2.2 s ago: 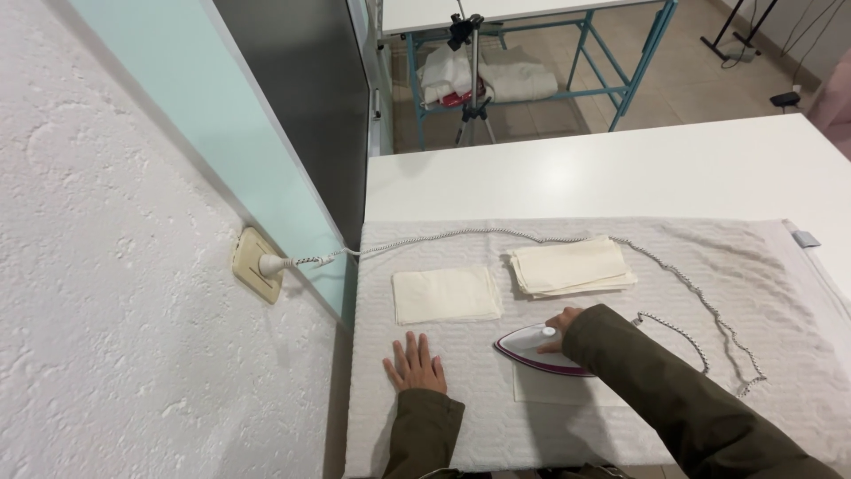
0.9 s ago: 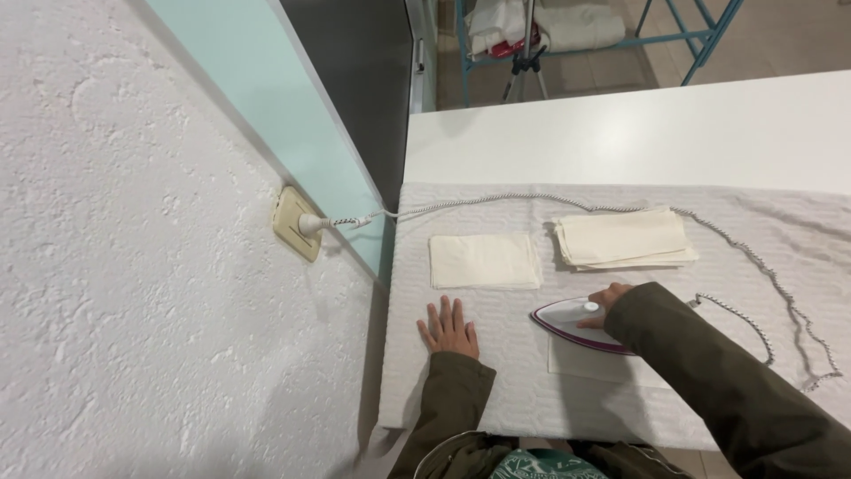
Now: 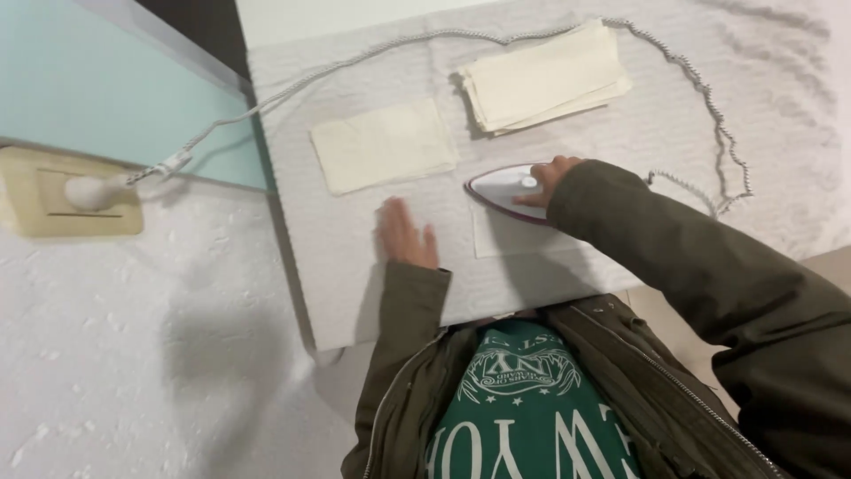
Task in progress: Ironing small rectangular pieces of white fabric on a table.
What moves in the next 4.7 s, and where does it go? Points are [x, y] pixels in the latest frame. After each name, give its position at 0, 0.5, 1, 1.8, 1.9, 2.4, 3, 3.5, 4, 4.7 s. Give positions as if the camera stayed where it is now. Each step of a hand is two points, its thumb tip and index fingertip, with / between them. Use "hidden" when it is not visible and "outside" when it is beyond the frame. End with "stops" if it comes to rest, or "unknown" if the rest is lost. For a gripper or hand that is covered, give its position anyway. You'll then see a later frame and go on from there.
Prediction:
white and magenta iron: [523, 193] [558, 192] [549, 218] [476, 228] [469, 226] [466, 225] [552, 207] [641, 159] stops
narrow white fabric rectangle: [525, 233] [525, 233] [525, 233] [525, 233] [525, 233] [525, 233] [525, 233] [534, 210] [522, 196] [480, 76]
left hand: [426, 226]/[394, 202] [462, 241]/[432, 209] [470, 240]/[443, 206] [425, 246]/[405, 218] [426, 246]/[407, 219] [425, 247]/[407, 221] [430, 244]/[412, 216] [464, 218]/[454, 213] [461, 193]/[451, 179] [366, 148]/[356, 143]
right hand: [513, 202]/[539, 181] [551, 194]/[580, 177] [559, 216]/[574, 214] [481, 231]/[500, 224] [474, 228]/[494, 221] [472, 227]/[492, 219] [562, 195]/[578, 199] [654, 153]/[669, 117] [548, 192]/[542, 186] [583, 86]/[588, 49]

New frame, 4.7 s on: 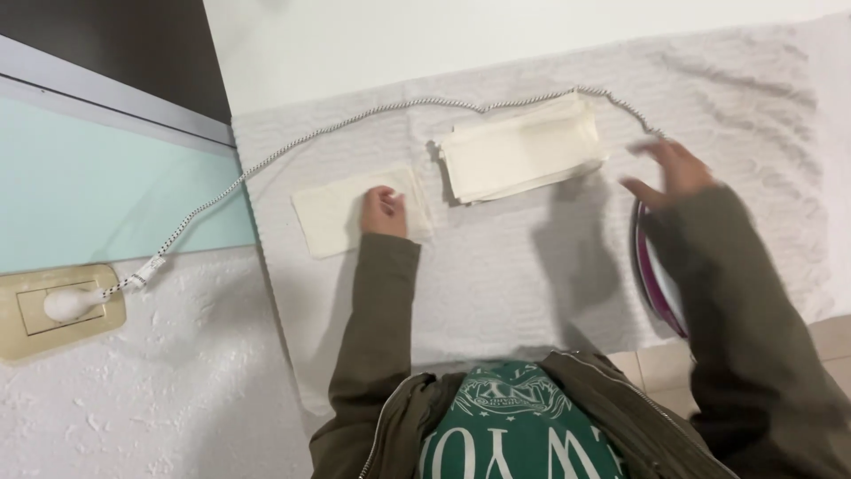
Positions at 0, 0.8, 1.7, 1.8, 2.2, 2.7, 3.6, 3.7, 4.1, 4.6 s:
white and magenta iron: [657, 263] [673, 262] [681, 252] [679, 252] [679, 251] [669, 257] [630, 285] [632, 285] [568, 292] [546, 261]
white fabric rectangle: [354, 210] [354, 210] [352, 219] [351, 218] [360, 216] [581, 273] [527, 290] stops
left hand: [395, 194]/[387, 187] [408, 193]/[403, 198] [411, 200]/[396, 202] [410, 199]/[397, 204] [390, 204]/[385, 208] [543, 264]/[540, 263] [472, 301]/[471, 289] [464, 309]/[458, 288] [464, 299]/[455, 281] [439, 297]/[437, 282]
right hand: [624, 184]/[636, 149] [683, 279]/[710, 263] [697, 268]/[718, 252] [697, 267]/[720, 252] [698, 267]/[721, 253] [683, 259]/[712, 261] [644, 294]/[669, 289] [645, 295]/[671, 291] [582, 304]/[604, 306] [556, 265]/[574, 264]

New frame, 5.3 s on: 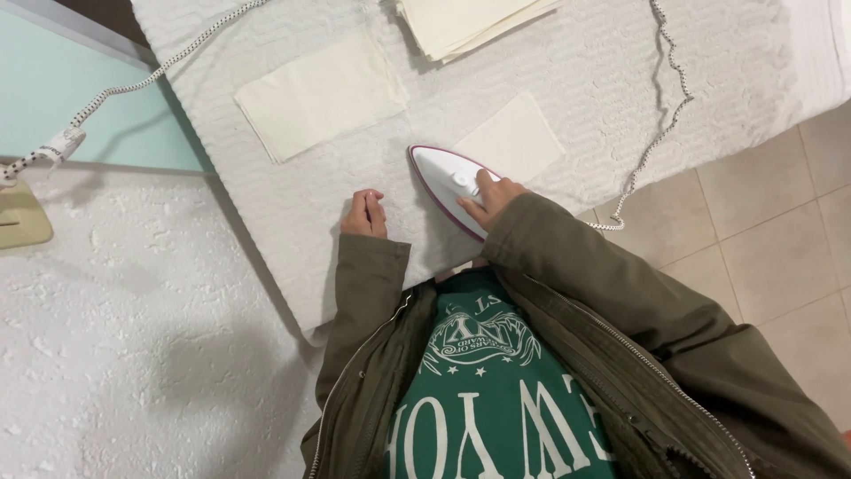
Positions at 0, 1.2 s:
white and magenta iron: [455, 189] [528, 135]
right hand: [459, 200]/[483, 187] [534, 127]/[558, 126]

